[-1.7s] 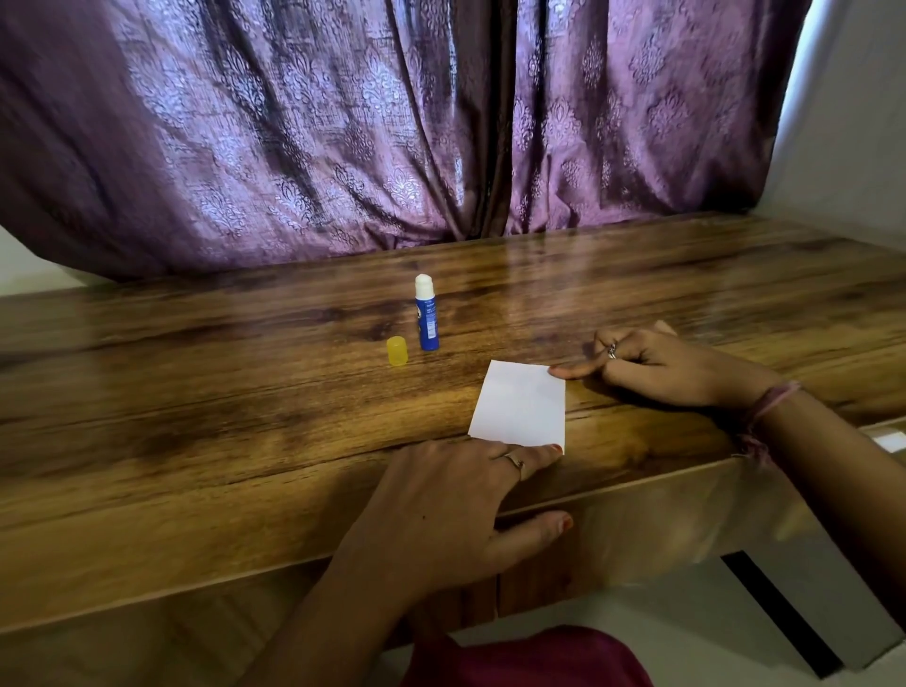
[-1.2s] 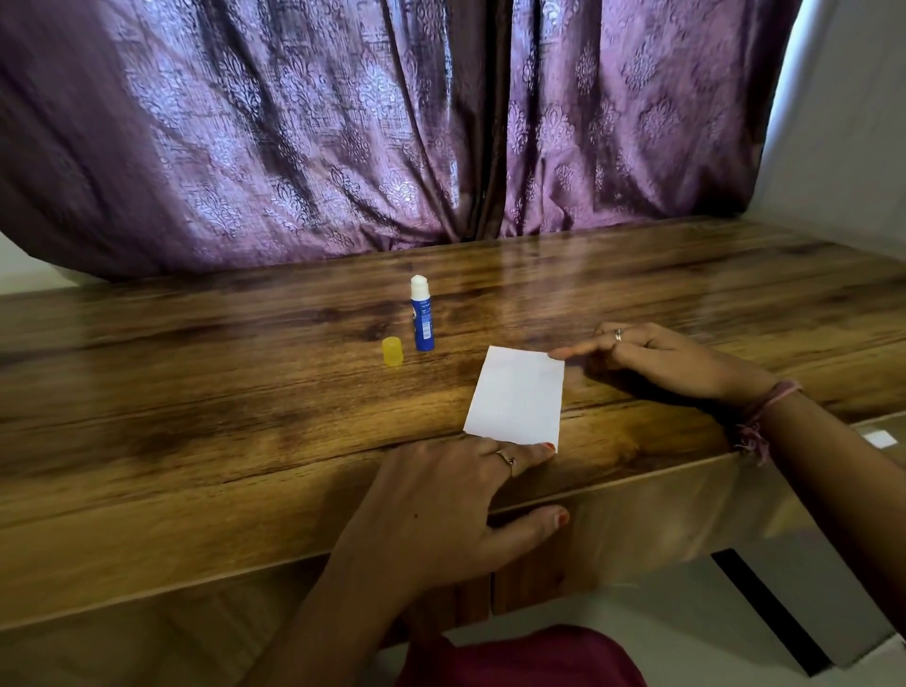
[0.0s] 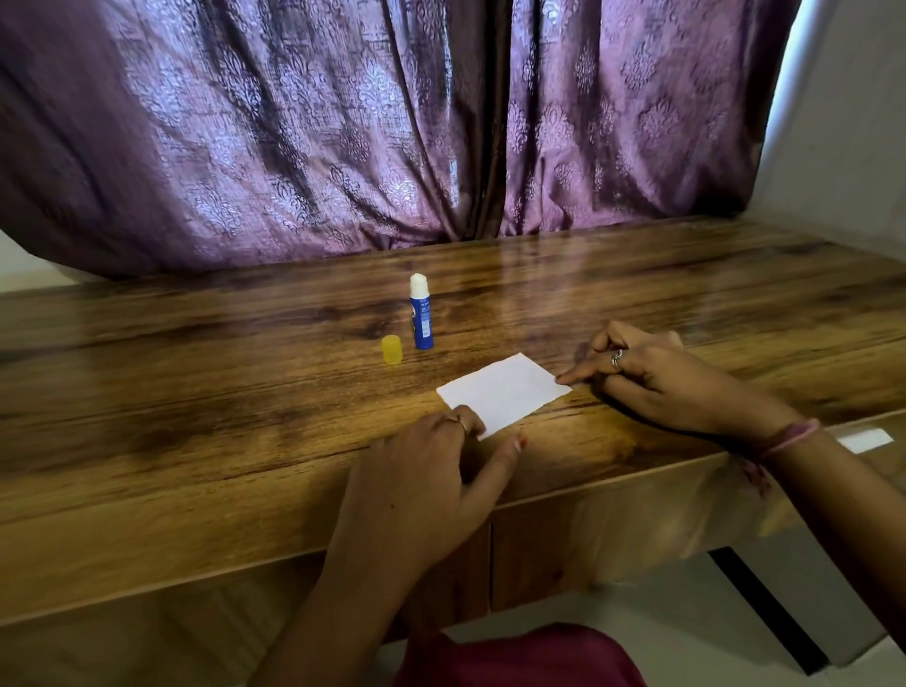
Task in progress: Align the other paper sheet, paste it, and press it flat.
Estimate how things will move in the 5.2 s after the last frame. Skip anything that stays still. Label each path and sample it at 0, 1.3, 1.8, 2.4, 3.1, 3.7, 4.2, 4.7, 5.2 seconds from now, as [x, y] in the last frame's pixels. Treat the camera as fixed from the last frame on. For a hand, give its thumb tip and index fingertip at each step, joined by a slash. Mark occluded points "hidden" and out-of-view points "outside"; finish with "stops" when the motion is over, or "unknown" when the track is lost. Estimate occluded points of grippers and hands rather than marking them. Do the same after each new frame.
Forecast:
left hand: [526, 434]/[496, 410] [498, 396]/[460, 371] [507, 397]/[462, 370] [500, 405]/[513, 381] [500, 406]/[507, 378] [502, 404]/[497, 370] [499, 400]/[498, 370] [473, 385]/[478, 365] [523, 440]/[539, 407]
right hand: [596, 380]/[554, 380] [596, 418]/[549, 420] [597, 431]/[536, 429] [596, 413]/[534, 426] [595, 370]/[557, 403] [601, 388]/[532, 380] [620, 384]/[557, 391] [602, 395]/[551, 421] [586, 393]/[539, 424]

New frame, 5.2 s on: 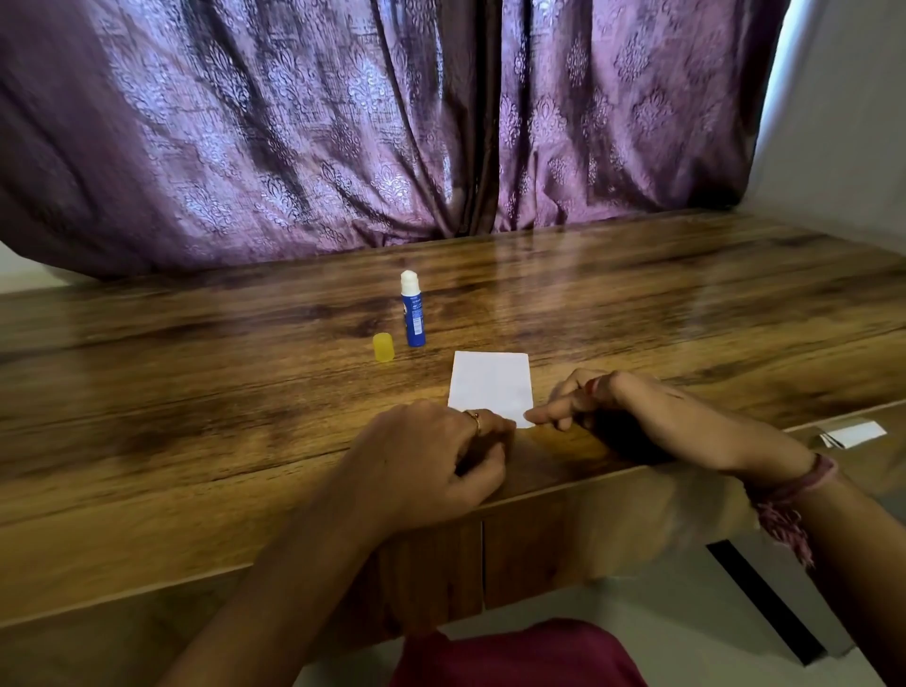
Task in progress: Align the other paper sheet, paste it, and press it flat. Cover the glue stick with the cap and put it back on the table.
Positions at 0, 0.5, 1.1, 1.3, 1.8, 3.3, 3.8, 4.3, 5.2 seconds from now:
blue glue stick: [412, 310] [412, 310] [412, 310] [412, 310] [412, 310] [414, 310] [412, 299] [435, 289] [442, 286]
left hand: [513, 438]/[530, 404] [513, 441]/[532, 404] [512, 438]/[531, 403] [510, 438]/[529, 404] [502, 431]/[515, 395] [423, 327]/[411, 303] [428, 316]/[413, 303] [453, 306]/[442, 294] [451, 303]/[454, 282]
right hand: [577, 391]/[531, 422] [568, 372]/[537, 416] [550, 326]/[551, 366] [555, 337]/[526, 338] [537, 386]/[512, 373] [558, 356]/[530, 335] [503, 334]/[494, 317] [448, 337]/[435, 322] [447, 342]/[443, 334]

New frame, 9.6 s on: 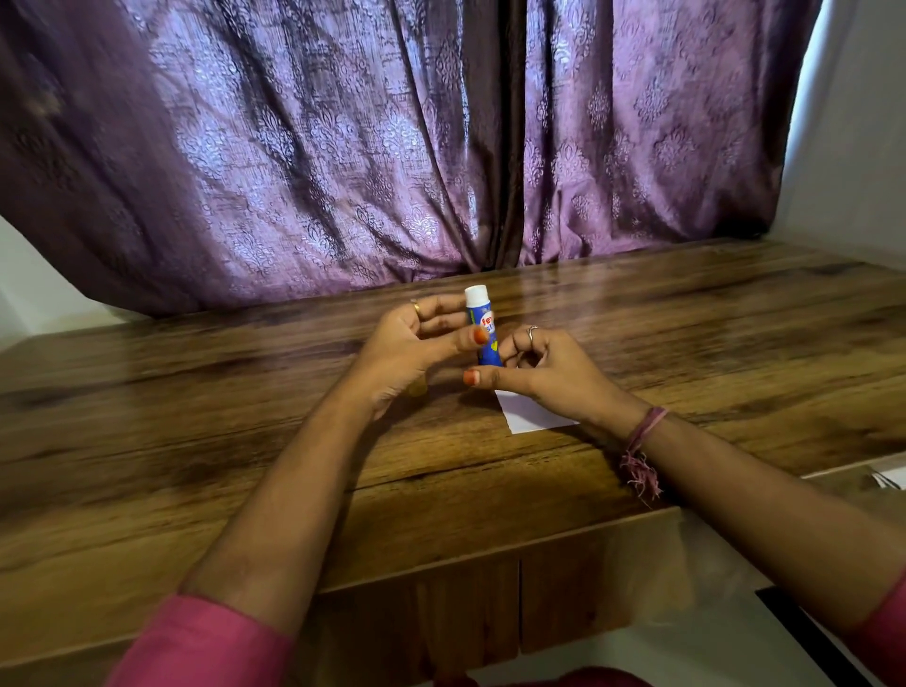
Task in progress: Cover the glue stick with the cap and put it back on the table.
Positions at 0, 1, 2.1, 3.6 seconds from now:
blue glue stick: [483, 327] [472, 339] [471, 333] [448, 340]
yellow glue cap: [418, 387] [434, 307] [431, 311] [438, 307]
left hand: [480, 330]/[481, 306] [424, 303]/[430, 297] [429, 299]/[421, 308] [450, 344]/[428, 294]
right hand: [468, 380]/[491, 374] [476, 372]/[483, 368] [482, 356]/[482, 333] [518, 344]/[506, 327]

